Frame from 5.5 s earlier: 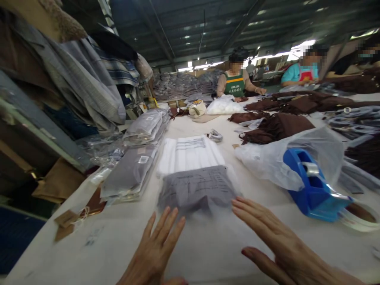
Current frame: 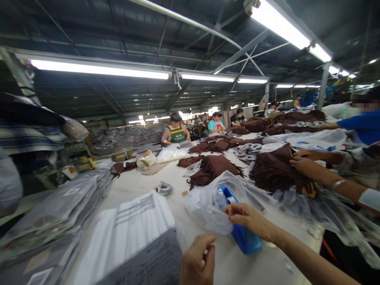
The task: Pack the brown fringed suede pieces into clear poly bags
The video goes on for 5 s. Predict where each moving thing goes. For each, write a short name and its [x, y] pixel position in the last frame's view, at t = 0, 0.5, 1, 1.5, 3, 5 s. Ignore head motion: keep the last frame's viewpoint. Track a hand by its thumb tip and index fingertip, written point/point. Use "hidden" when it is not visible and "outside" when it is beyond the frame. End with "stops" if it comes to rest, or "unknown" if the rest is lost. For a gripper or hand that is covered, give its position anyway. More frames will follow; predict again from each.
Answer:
clear poly bag with printed text: [153, 263] [153, 263] [153, 263] [153, 263] outside hidden
thin plastic adhesive backing strip: [223, 214] [218, 224] [218, 195] [233, 234] hidden hidden
left hand: [215, 243]/[218, 240] [218, 226]/[217, 218] [208, 252]/[204, 251] [222, 252]/[212, 229] outside unknown
right hand: [232, 220]/[235, 219] [222, 228]/[220, 219] [211, 194]/[213, 194] [230, 229]/[234, 238] outside unknown

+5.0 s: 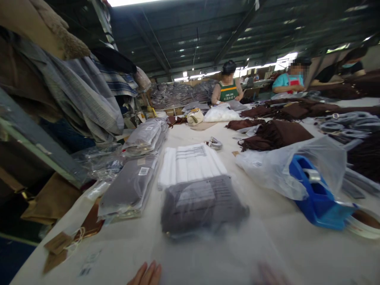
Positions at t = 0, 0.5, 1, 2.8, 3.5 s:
clear poly bag with printed text: hidden [206, 221] [206, 211] hidden [198, 202]

